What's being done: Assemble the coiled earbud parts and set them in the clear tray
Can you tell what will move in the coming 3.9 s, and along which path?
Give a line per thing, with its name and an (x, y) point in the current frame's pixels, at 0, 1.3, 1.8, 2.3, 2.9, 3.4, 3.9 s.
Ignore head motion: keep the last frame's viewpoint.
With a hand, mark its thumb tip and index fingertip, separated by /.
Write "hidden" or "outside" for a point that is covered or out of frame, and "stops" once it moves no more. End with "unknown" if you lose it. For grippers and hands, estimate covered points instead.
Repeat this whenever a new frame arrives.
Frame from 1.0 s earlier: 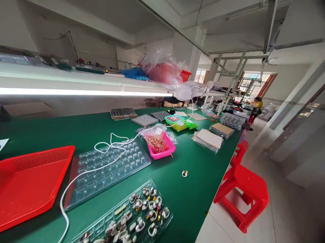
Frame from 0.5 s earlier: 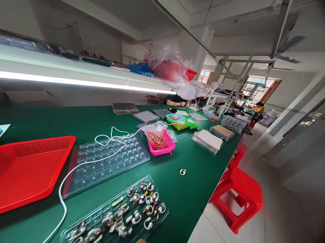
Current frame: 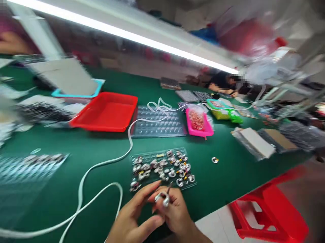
white coiled earbud: (163, 198) hidden hidden (146, 207) (135, 219) (140, 225) (139, 223)
metal tweezers: (168, 191) hidden hidden hidden (153, 221) (146, 228) (144, 237)

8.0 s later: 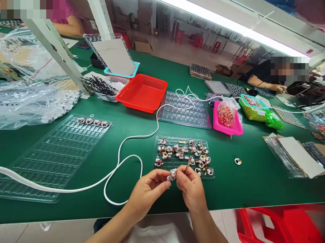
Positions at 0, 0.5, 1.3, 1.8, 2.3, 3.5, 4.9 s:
white coiled earbud: (172, 175) (168, 176) (166, 188) (166, 188) (165, 186) stops
metal tweezers: (187, 169) (183, 178) (178, 184) (179, 178) (179, 178) (177, 179) (176, 187)
left hand: (173, 183)/(172, 177) (168, 183)/(168, 182) (164, 189)/(166, 183) (165, 186)/(165, 180) (162, 183)/(164, 178) stops
right hand: (178, 172)/(177, 176) (173, 183)/(174, 174) (170, 188)/(169, 190) (170, 183)/(169, 186) (169, 182)/(167, 185) (168, 182)/(167, 185) (166, 185)/(165, 186)

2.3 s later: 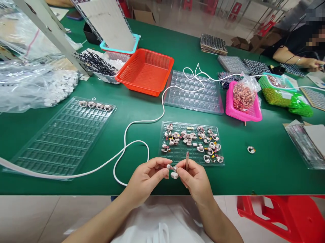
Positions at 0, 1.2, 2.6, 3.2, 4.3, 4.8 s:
metal tweezers: (187, 164) (185, 166) (184, 174) (185, 173) (180, 181) (181, 180)
left hand: (169, 169)/(171, 164) (168, 169)/(171, 166) (168, 168)/(170, 166) (171, 167)/(171, 164) (171, 172)/(172, 173) unknown
right hand: (177, 168)/(175, 170) (176, 168)/(175, 170) (174, 170)/(172, 171) (176, 170)/(173, 170) (174, 176)/(168, 169) unknown

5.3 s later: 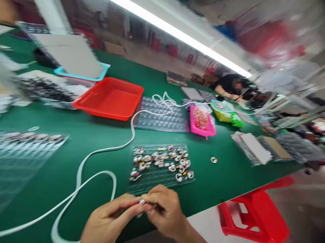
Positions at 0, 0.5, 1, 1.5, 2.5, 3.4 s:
white coiled earbud: (142, 205) (142, 209) (147, 205) (147, 204) (143, 206) (139, 219)
metal tweezers: (152, 208) (159, 212) (165, 201) (165, 199) (160, 208) (156, 213)
left hand: (145, 207)/(142, 207) (141, 212)/(144, 208) (143, 210)/(146, 204) (142, 211)/(145, 203) (139, 211)/(144, 205) (140, 226)/(137, 218)
right hand: (142, 211)/(137, 204) (146, 211)/(141, 205) (151, 206)/(149, 200) (149, 205)/(149, 202) (145, 208)/(142, 204) (139, 225)/(136, 226)

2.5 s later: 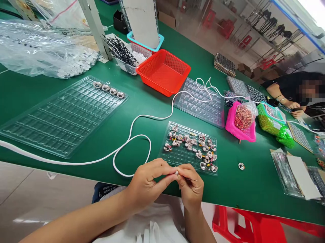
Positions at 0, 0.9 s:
white coiled earbud: (177, 173) (172, 181)
left hand: (175, 176)/(180, 174) (172, 186)/(171, 179)
right hand: (176, 176)/(176, 172) (174, 186)/(170, 185)

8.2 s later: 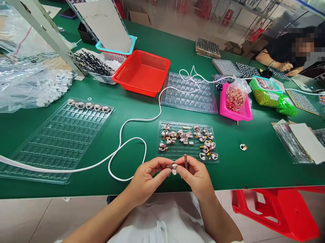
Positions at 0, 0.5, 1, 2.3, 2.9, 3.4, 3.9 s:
white coiled earbud: (174, 169) (173, 169) (171, 170) (174, 171) (174, 171) (173, 172) (170, 176)
metal tweezers: (186, 165) (186, 165) (185, 169) (188, 168) (188, 168) (186, 171) (185, 180)
left hand: (171, 170)/(174, 165) (172, 171)/(174, 168) (171, 171)/(176, 168) (172, 172)/(177, 169) (172, 173)/(175, 171) (171, 174)/(174, 172) (170, 177)/(172, 178)
right hand: (177, 166)/(175, 167) (178, 166)/(175, 167) (176, 168)/(172, 167) (176, 173)/(176, 169) (175, 173)/(176, 169) (175, 173)/(175, 170) (174, 178)/(169, 175)

